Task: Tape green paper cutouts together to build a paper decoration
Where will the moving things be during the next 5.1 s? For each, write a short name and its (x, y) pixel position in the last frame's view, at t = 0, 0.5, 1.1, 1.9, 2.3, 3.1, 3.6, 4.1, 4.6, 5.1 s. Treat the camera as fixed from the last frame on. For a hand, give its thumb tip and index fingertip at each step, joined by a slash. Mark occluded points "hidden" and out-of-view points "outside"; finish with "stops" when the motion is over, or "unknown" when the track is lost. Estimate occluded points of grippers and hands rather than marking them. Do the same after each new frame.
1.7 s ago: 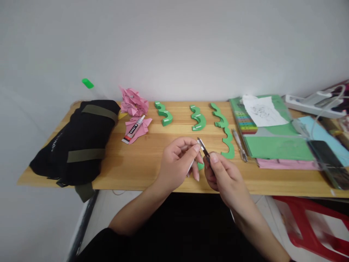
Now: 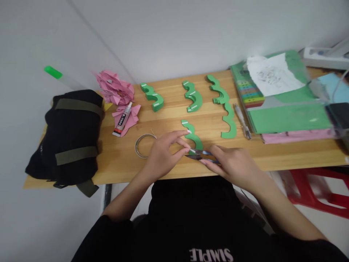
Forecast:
thread snips with blue handles: (204, 154) (210, 142) (199, 132) (198, 132) (215, 133) (203, 149) (202, 150) (205, 147) (236, 147) (204, 133)
roll of double-sided tape: (146, 146) (146, 146) (146, 146) (146, 146) (146, 146) (146, 146) (146, 146) (146, 146) (148, 145) (176, 156)
folded green paper cutout: (194, 137) (193, 137) (191, 137) (190, 135) (191, 135) (189, 140) (189, 138) (190, 140) (192, 145) (192, 145)
small piece of white tape: (191, 151) (194, 147) hidden hidden (192, 137) (192, 137) (192, 137) (192, 137) (192, 137) hidden
left hand: (188, 147)/(190, 133) (192, 146)/(186, 131) (188, 148)/(180, 122) (187, 147)/(189, 131) (188, 151)/(190, 136) (185, 165)/(192, 158) (187, 166)/(192, 159) (188, 166)/(193, 158) (154, 151)/(152, 149) (173, 174)/(171, 175)
right hand: (200, 159)/(207, 156) (200, 145)/(200, 146) (192, 136)/(197, 142) (193, 136)/(195, 140) (203, 135)/(205, 140) (193, 153)/(198, 159) (194, 153)/(195, 157) (196, 153)/(204, 152) (224, 146)/(226, 146) (194, 138)/(187, 139)

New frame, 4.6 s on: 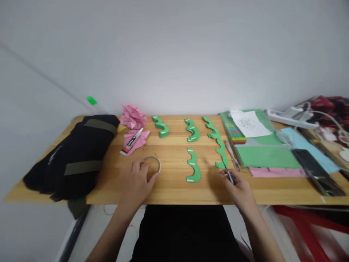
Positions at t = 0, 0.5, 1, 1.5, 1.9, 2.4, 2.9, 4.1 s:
thread snips with blue handles: (228, 175) (202, 158) (217, 150) (202, 170) (197, 178) (203, 162) (202, 163) (205, 156)
roll of double-sided tape: (151, 166) (179, 176) (189, 187) (190, 165) (185, 168) (187, 172) (189, 178) (153, 169)
left hand: (156, 172)/(155, 169) (175, 192)/(173, 193) (183, 193)/(181, 194) (183, 180)/(182, 181) (184, 172)/(185, 158) (188, 171)/(189, 151) (193, 176)/(198, 155) (183, 169)/(195, 155)
right hand: (218, 173)/(220, 174) (195, 160)/(188, 162) (205, 152)/(204, 157) (187, 174)/(195, 185) (184, 181)/(190, 190) (206, 163)/(207, 177) (202, 161)/(208, 178) (191, 160)/(196, 167)

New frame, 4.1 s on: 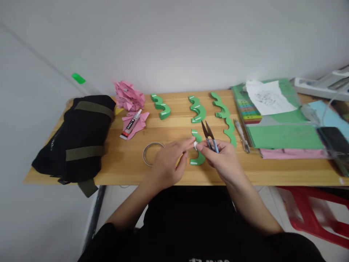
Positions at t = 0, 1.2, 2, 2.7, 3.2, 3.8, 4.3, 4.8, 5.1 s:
thread snips with blue handles: (211, 140) (212, 140) (206, 145) (204, 148) (208, 160) (224, 141) (222, 146) (210, 146) (210, 144)
small piece of white tape: (196, 146) (197, 135) (198, 135) (191, 126) (194, 129) (207, 145) hidden hidden hidden
left hand: (186, 154)/(199, 139) (199, 138)/(196, 139) (200, 136)/(199, 137) (193, 133)/(191, 128) (196, 143)/(194, 131) (205, 157)/(198, 135) (195, 158)/(193, 136) (178, 153)/(193, 139) (179, 157)/(196, 133)
right hand: (194, 145)/(200, 152) (212, 141)/(201, 142) (209, 140)/(206, 159) (207, 149)/(209, 161) (204, 162)/(212, 167) (213, 142)/(214, 147) (212, 143)/(213, 142) (203, 145)/(204, 141) (203, 142)/(205, 143)

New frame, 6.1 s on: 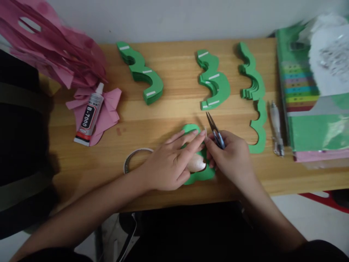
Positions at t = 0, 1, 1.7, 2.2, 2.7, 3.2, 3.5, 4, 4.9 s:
thread snips with blue handles: (217, 134) (227, 132) (276, 147) (247, 170) (233, 164) (237, 163) (234, 170) (233, 162) (230, 162)
folded green paper cutout: (198, 153) (204, 153) (220, 170) (207, 157) (204, 156) (205, 155) (204, 153) stops
small piece of white tape: (206, 134) (202, 136) (208, 141) (203, 139) stops
left hand: (186, 162)/(209, 130) (186, 160)/(211, 130) (206, 179)/(225, 153) (212, 201)/(211, 172) (210, 196)/(207, 168) (213, 197)/(205, 167) (207, 199)/(208, 167) (212, 199)/(204, 169) (211, 194)/(204, 168)
right hand: (204, 138)/(207, 145) (205, 136)/(217, 143) (223, 144)/(217, 150) (220, 165)/(225, 171) (212, 161)/(217, 167) (215, 162)/(218, 167) (215, 168)/(218, 171) (214, 162)/(217, 166) (211, 160)/(220, 167)

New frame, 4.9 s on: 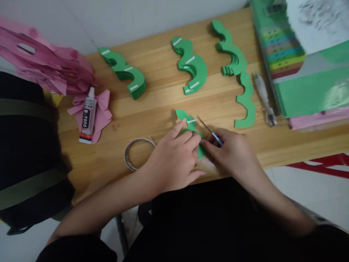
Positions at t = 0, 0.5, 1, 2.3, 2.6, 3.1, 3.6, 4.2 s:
thread snips with blue handles: (214, 136) (236, 130) (246, 130) (257, 144) stops
folded green paper cutout: (192, 132) (196, 138) (193, 129) (200, 136) (201, 132) (200, 159) (196, 181) (201, 187)
small piece of white tape: (190, 122) (190, 122) hidden hidden hidden (202, 133) (209, 152) (242, 173)
left hand: (204, 171)/(196, 149) (196, 162)/(190, 128) (219, 162)/(198, 130) (203, 169)/(204, 162) (205, 171)/(201, 164) (208, 208)/(206, 186) (200, 147)/(193, 135) (209, 145)/(218, 155)
right hand: (202, 140)/(211, 146) (217, 134)/(219, 133) (231, 145)/(227, 130) (214, 76)/(210, 77) (218, 107)/(212, 112) (213, 155)/(210, 144) (223, 170)/(225, 165) (240, 174)/(235, 179)

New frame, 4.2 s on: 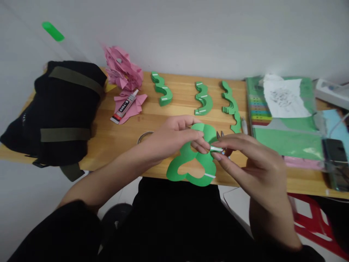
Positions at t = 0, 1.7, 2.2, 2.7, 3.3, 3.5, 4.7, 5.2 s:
folded green paper cutout: (194, 156) (240, 141) (238, 132) (242, 143) (216, 145) (212, 151) (211, 149) (215, 142)
folded green paper cutout: hidden (192, 124) (183, 138) stops
stack of taped green cutouts: (203, 98) (203, 98) (204, 100) (204, 137) (199, 148) stops
small piece of white tape: (216, 149) (254, 122) (254, 118) (258, 131) (227, 134) hidden hidden hidden
left hand: (204, 135)/(207, 137) (178, 143)/(178, 140) (197, 116)/(196, 112) (200, 158)/(198, 154) (190, 163)/(189, 158) (191, 142)/(191, 131) (192, 145)/(193, 129) (192, 146)/(192, 129)
right hand: (215, 153)/(212, 149) (244, 133)/(236, 141) (245, 129)/(237, 135) (247, 142)/(242, 143) (230, 138)/(227, 136) (201, 133)/(197, 132) (198, 131)/(193, 131) (194, 128)/(192, 133)

